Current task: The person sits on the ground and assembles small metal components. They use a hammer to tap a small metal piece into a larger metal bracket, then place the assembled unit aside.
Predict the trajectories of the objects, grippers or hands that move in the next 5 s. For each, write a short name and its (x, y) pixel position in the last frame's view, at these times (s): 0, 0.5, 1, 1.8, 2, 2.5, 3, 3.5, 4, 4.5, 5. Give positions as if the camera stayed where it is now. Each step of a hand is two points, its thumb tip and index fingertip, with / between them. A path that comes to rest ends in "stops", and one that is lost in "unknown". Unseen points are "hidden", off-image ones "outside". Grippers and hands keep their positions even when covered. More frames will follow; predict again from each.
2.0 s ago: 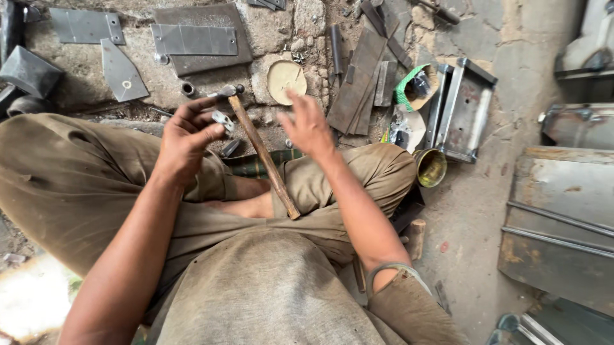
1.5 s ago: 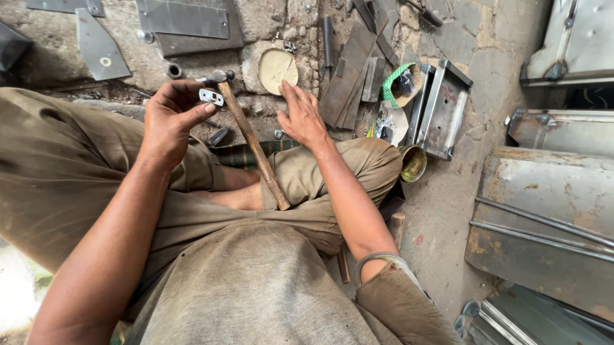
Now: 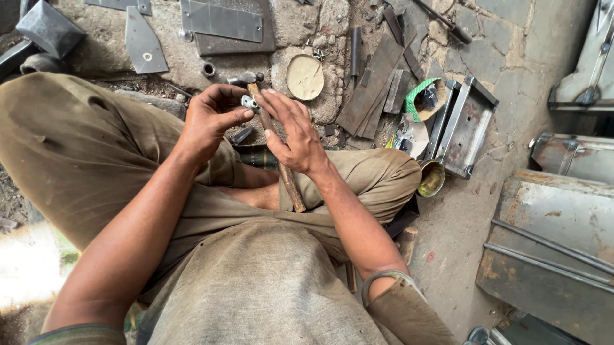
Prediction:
small silver lock fitting: (249, 103) (247, 102) (248, 109) (226, 54) (223, 54) (220, 55) (219, 55) (221, 55) (292, 42) (352, 117) (347, 110)
long grey metal plate with holes: (222, 21) (222, 21) (222, 21) (219, 42) (218, 43) (218, 46) (217, 48) (216, 49) (221, 45) outside outside
left hand: (248, 111)/(243, 94) (244, 109)/(238, 93) (239, 110)/(237, 114) (215, 60)/(213, 30) (216, 66)/(214, 41) (213, 63)/(213, 44) (213, 62)/(211, 43) (214, 61)/(212, 43) (199, 41)/(168, 18) outside outside
right hand: (272, 134)/(267, 93) (270, 134)/(269, 99) (260, 117)/(263, 105) (233, 64)/(237, 46) (230, 66)/(230, 47) (227, 67)/(227, 48) (227, 68)/(226, 48) (229, 69)/(229, 49) (297, 59)/(297, 46) (352, 126)/(356, 114) (348, 120)/(351, 108)

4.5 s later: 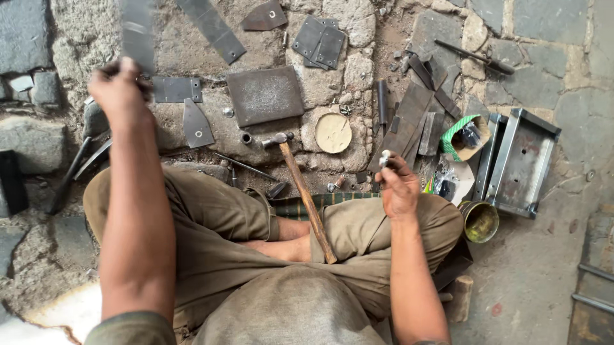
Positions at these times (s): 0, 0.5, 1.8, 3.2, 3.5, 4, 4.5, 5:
small silver lock fitting: (384, 161) (378, 154) (368, 158) (270, 164) (271, 160) (276, 159) (278, 161) (287, 163)
long grey metal plate with holes: (137, 29) (122, 32) (122, 32) hidden hidden hidden hidden hidden
long grey metal plate with holes: (211, 27) (211, 27) (204, 41) (264, 103) stops
left hand: (134, 57)/(127, 61) (122, 79)/(112, 69) (183, 51)/(167, 32) (262, 161)/(265, 150) (266, 166)/(264, 146) (271, 166)/(270, 149) (275, 169)/(271, 153) (284, 171)/(279, 156)
right hand: (384, 170)/(387, 158) (379, 164)/(382, 153) (370, 168)/(371, 158) (337, 161)/(345, 127) (338, 163)/(344, 128) (338, 166)/(340, 133) (330, 162)/(332, 127) (322, 183)/(315, 147)

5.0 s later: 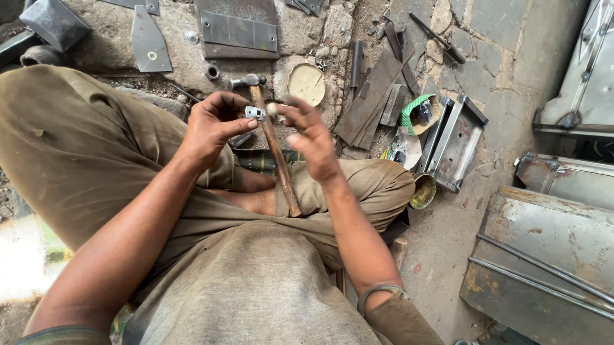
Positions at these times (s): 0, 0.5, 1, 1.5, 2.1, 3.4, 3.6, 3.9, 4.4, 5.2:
small silver lock fitting: (255, 113) (256, 112) (253, 112) (253, 112) (253, 113) (241, 116) (242, 107) (253, 60) (233, 63) (231, 64)
left hand: (251, 122)/(246, 104) (252, 121)/(247, 105) (251, 120)/(244, 105) (250, 120)/(245, 105) (250, 120)/(247, 105) (229, 110)/(228, 115) (231, 99)/(230, 106) (225, 54)/(222, 35) (227, 71)/(225, 50) (226, 73)/(223, 55)
right hand: (293, 138)/(290, 97) (277, 144)/(275, 104) (275, 147)/(271, 108) (276, 146)/(271, 108) (277, 142)/(272, 105) (248, 129)/(252, 110) (251, 116)/(254, 99) (256, 69)/(262, 58) (240, 74)/(241, 56) (238, 76)/(239, 57)

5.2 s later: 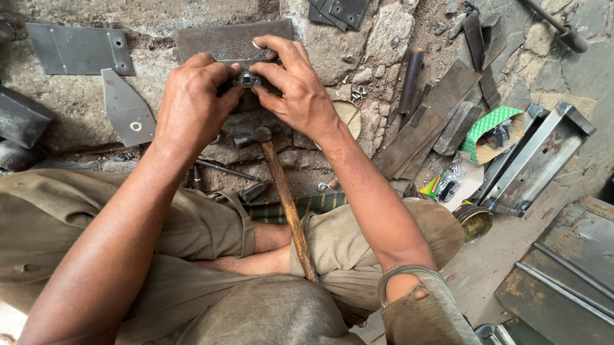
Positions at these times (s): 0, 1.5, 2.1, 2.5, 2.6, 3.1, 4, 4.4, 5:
small silver lock fitting: (246, 80) (380, 143) (423, 153) (506, 213) (496, 217) (484, 199) (264, 167) (256, 144) (256, 143)
long grey metal plate with holes: (245, 69) (251, 55) outside hidden hidden hidden hidden hidden hidden
left hand: (239, 92)/(235, 69) (227, 71)/(210, 33) outside unknown
right hand: (255, 91)/(254, 70) (379, 159)/(385, 141) (424, 172)/(429, 151) (499, 226)/(499, 206) (488, 228)/(486, 208) (477, 212)/(478, 198) (282, 168)/(272, 160) (336, 138)/(348, 92) (335, 133)/(346, 84)

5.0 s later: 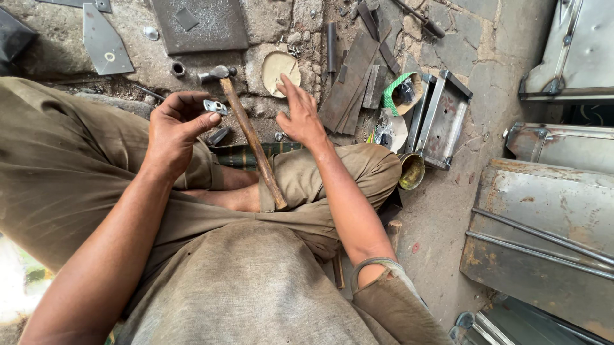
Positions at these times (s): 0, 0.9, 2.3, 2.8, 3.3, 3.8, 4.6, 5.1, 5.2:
small silver lock fitting: (215, 106) (224, 111) (222, 109) (224, 109) (224, 112) (222, 81) (193, 53) stops
left hand: (214, 116)/(207, 99) (221, 119)/(215, 102) (219, 118)/(213, 101) (219, 118)/(215, 100) (213, 113)/(213, 116) (204, 82)/(201, 86) (184, 63)/(182, 33) (183, 64)/(187, 41) (183, 63)/(187, 41)
right hand: (282, 115)/(284, 70) (300, 113)/(295, 77) (249, 140)/(245, 96) (256, 133)/(251, 92) (238, 118)/(240, 107) (231, 91)/(233, 76) (203, 69)/(207, 50) stops

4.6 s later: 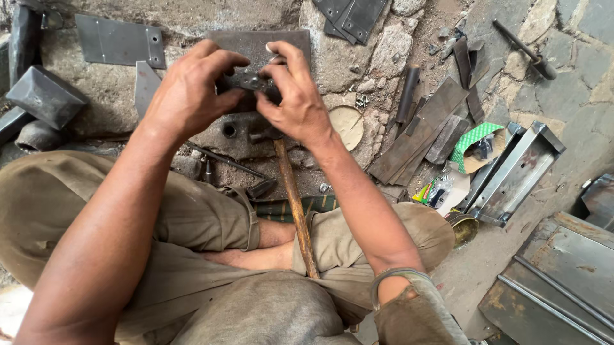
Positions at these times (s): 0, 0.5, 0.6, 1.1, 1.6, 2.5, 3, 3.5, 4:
small silver lock fitting: (251, 80) (253, 84) (252, 84) (253, 84) (252, 81) (376, 139) (404, 160) (474, 207) (468, 215)
small dark square metal piece: hidden hidden hidden hidden hidden (248, 65) outside hidden hidden
left hand: (241, 96)/(243, 63) (239, 93)/(247, 69) (239, 92)/(247, 68) (239, 87)/(249, 68) (239, 84)/(248, 68) (237, 60)/(234, 47) outside (327, 145)/(328, 131) (372, 112)/(371, 100)
right hand: (260, 92)/(267, 74) (257, 95)/(263, 76) (256, 94)/(263, 76) (255, 95)/(262, 76) (252, 92)/(261, 74) (373, 153)/(380, 135) (403, 172)/(411, 157) (469, 215)/(476, 200) (464, 225)/(469, 209)

